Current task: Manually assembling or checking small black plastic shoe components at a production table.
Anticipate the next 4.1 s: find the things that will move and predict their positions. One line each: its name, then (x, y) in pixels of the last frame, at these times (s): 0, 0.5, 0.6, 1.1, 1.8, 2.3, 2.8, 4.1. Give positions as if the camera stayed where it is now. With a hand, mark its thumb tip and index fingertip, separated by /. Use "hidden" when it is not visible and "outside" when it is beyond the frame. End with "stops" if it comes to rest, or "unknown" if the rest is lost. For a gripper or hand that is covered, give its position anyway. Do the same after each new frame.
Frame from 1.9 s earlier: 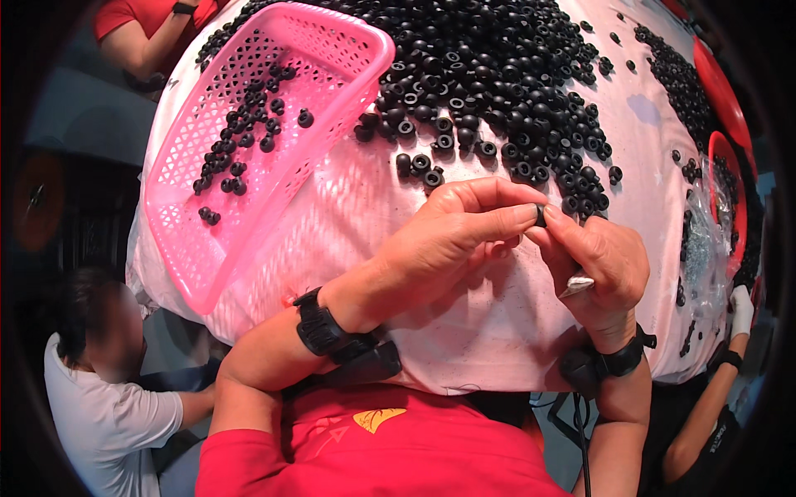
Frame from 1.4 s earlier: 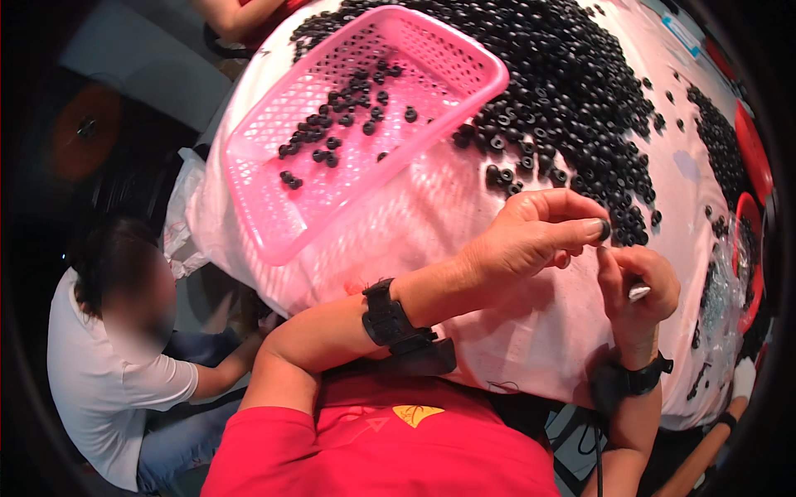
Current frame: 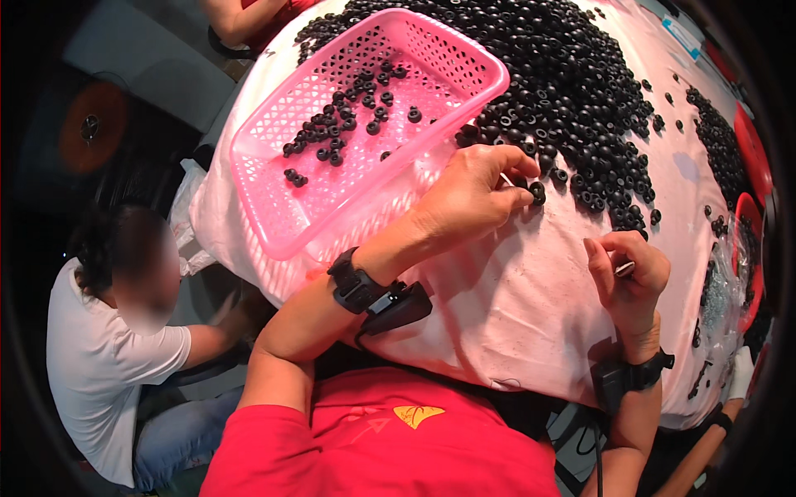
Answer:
small metal trimming blade: (624, 268) (630, 263) (628, 264) (625, 273) (632, 271) (633, 273) (627, 294) (608, 253)
black plastic dome cap: (536, 194) (582, 230) (580, 232) (586, 237) stops
left hand: (527, 195)/(535, 176) (576, 233)/(595, 200) (575, 235)/(594, 198) (581, 231)/(590, 227) (581, 224)/(591, 224) (581, 223)/(591, 227) (581, 230)/(593, 229) (587, 234)/(599, 235)
right hand: (594, 243)/(602, 246) (586, 250)/(600, 226) (583, 253)/(597, 224) (583, 256)/(595, 227) (587, 254)/(598, 228) (586, 255)/(597, 229) (591, 255)/(596, 237) (565, 262)/(593, 257)

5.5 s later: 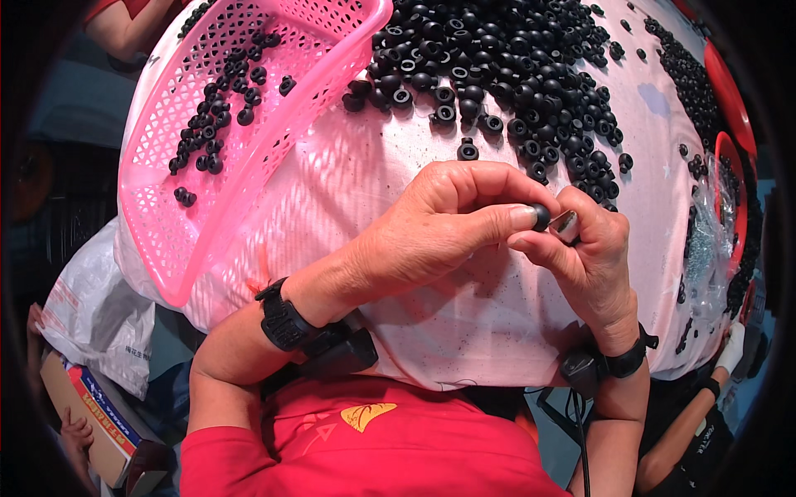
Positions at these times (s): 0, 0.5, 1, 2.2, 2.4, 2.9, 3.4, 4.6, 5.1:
small metal trimming blade: (565, 226) (564, 228) (567, 225) (560, 233) (588, 228) (606, 241) (593, 272) (565, 227) (563, 228)
left hand: (537, 212)/(554, 208) (534, 213)/(550, 209) (539, 215)/(554, 212) (533, 216)/(549, 217) (531, 213)/(549, 207) (526, 196)/(543, 196) (528, 203)/(544, 198) (527, 219)/(545, 208) (527, 222)/(545, 211)
right hand: (511, 249)/(550, 231) (511, 251)/(548, 233) (513, 249)/(554, 232) (507, 258)/(550, 236) (518, 250)/(556, 227) (539, 232)/(557, 193) (545, 241)/(551, 193) (514, 256)/(550, 236) (515, 258)/(544, 234)

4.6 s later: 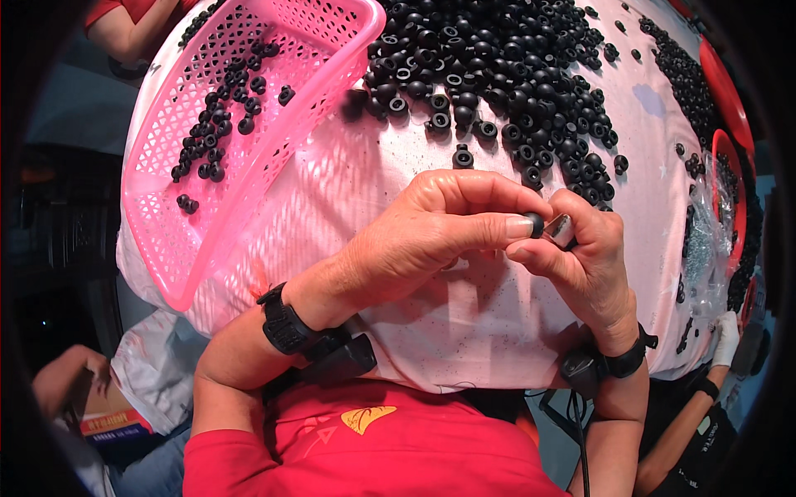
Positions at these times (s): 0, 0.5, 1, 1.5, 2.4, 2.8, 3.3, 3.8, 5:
small metal trimming blade: (560, 230) (558, 231) (592, 253) (578, 301) (582, 263) (584, 254) (602, 280) (605, 277) (621, 258)
black plastic dome cap: (534, 225) (533, 227) (535, 215) (538, 223) (542, 218) (536, 217) (550, 224) (551, 229) (229, 71)
left hand: (520, 222)/(539, 211) (520, 225)/(539, 214) (517, 213)/(535, 203) (525, 216)/(539, 208) (526, 206)/(545, 208) (527, 204)/(540, 223) (544, 217)/(553, 224) (529, 213)/(539, 229) (195, 81)/(284, 56)
right hand: (509, 259)/(545, 238) (510, 261)/(539, 237) (519, 248)/(547, 205) (542, 248)/(549, 213) (530, 239)/(545, 193) (527, 240)/(539, 192) (536, 237)/(566, 208) (529, 251)/(560, 202) (562, 213)/(587, 221)

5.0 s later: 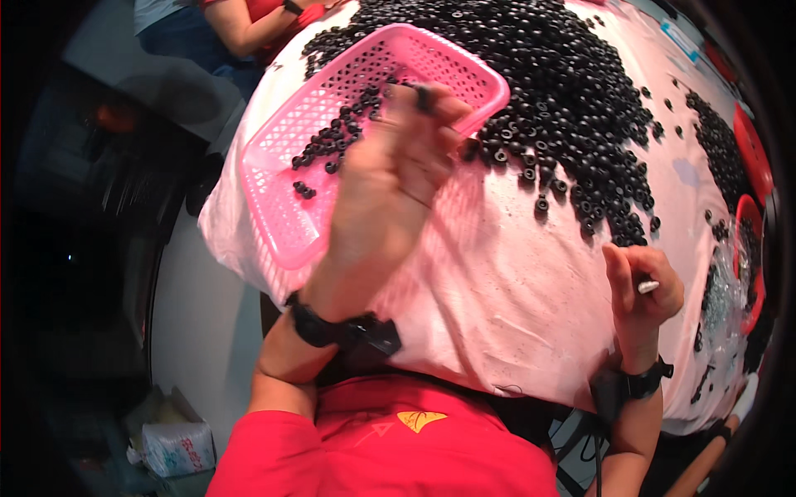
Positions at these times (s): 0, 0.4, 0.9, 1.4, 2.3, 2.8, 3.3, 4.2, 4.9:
small metal trimming blade: (648, 286) (653, 270) (636, 268) (631, 273) (637, 279) (613, 264) stops
black plastic dome cap: (541, 206) (541, 206) (541, 204) (597, 246) (595, 242) (597, 250) (595, 251) (593, 255) (594, 257)
left hand: (402, 96)/(458, 104) (475, 126)/(504, 124) (547, 213)/(549, 200) (589, 226)/(599, 239) (587, 232)/(601, 241) (590, 241)/(604, 248) (591, 245)/(604, 248) (589, 250)/(600, 253) (587, 250)/(598, 254)
right hand: (609, 251)/(626, 257) (618, 237)/(628, 247) (602, 245)/(613, 246) (588, 264)/(604, 230) (585, 270)/(609, 262) (574, 273)/(595, 265) (571, 274)/(595, 266) (570, 279)/(594, 271) (570, 280)/(600, 274)

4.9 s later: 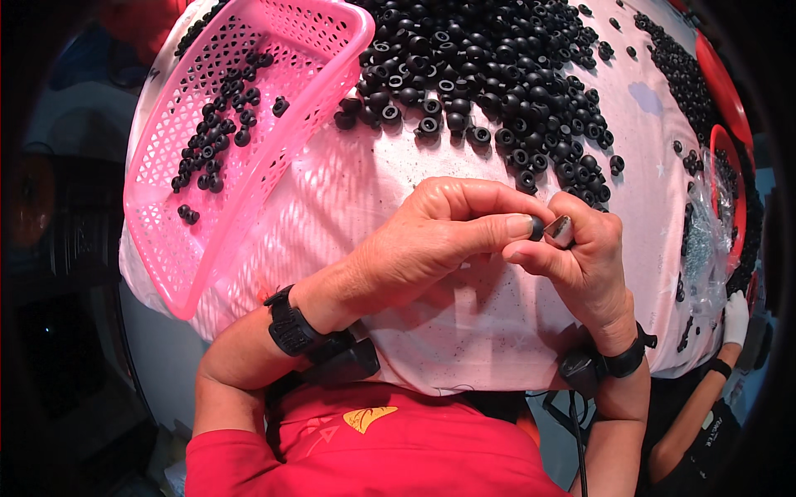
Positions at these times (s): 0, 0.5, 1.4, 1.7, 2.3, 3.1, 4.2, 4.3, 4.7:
small metal trimming blade: (560, 231) (554, 235) (595, 254) (587, 281) (565, 226) (559, 227) (558, 230) (558, 231) (553, 234)
black plastic dome cap: (535, 229) (532, 225) (531, 217) (531, 212) (535, 218) (534, 221) stops
left hand: (522, 222)/(541, 217) (522, 223)/(542, 216) (515, 206)/(535, 201) (516, 203)/(537, 193) (527, 209)/(547, 197) (523, 215)/(539, 202) (523, 223)/(542, 216) stops
right hand: (504, 260)/(547, 239) (500, 254)/(542, 241) (533, 240)/(542, 201) (542, 245)/(544, 207) (510, 250)/(543, 235) (507, 253)/(543, 235) (506, 259)/(544, 240) (507, 259)/(543, 240) (503, 258)/(536, 238)

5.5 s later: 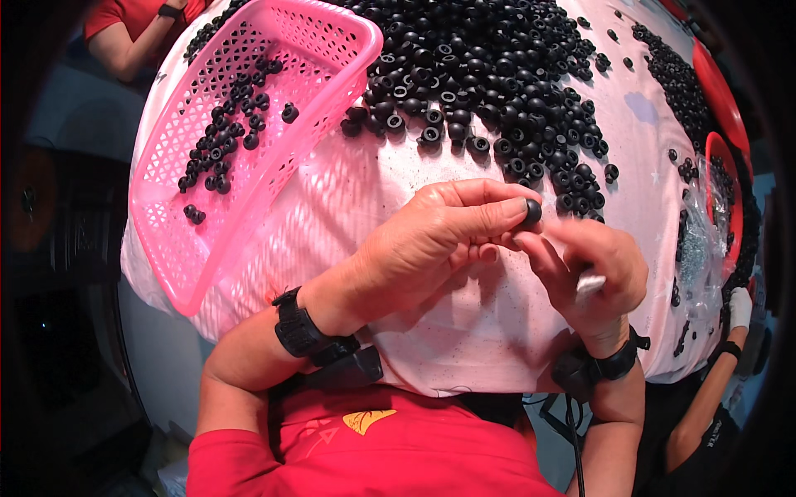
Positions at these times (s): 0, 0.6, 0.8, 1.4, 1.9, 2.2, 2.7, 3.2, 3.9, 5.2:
small metal trimming blade: (590, 285) (586, 251) (586, 253) (588, 279) (583, 285) (594, 287) (589, 290) (597, 284) (604, 258) (560, 235)
black plastic dome cap: (530, 212) (535, 219) (538, 216) (545, 229) (539, 232) (536, 225) (535, 228) (538, 227) (532, 222) (534, 230)
left hand: (516, 200)/(536, 198) (516, 205)/(532, 212) (515, 203)/(533, 213) (516, 198)/(534, 219) (526, 221)/(544, 226) (519, 213)/(541, 212) (524, 225)/(545, 215) (522, 228)/(543, 209) (515, 206)/(538, 200) (520, 222)/(543, 215)
right hand: (529, 245)/(549, 209) (519, 247)/(538, 195) (522, 246)/(540, 194) (532, 242)/(545, 204) (527, 246)/(545, 212) (522, 255)/(553, 238) (532, 246)/(548, 221) (534, 251)/(558, 225) (535, 240)/(549, 210) (503, 263)/(539, 241)

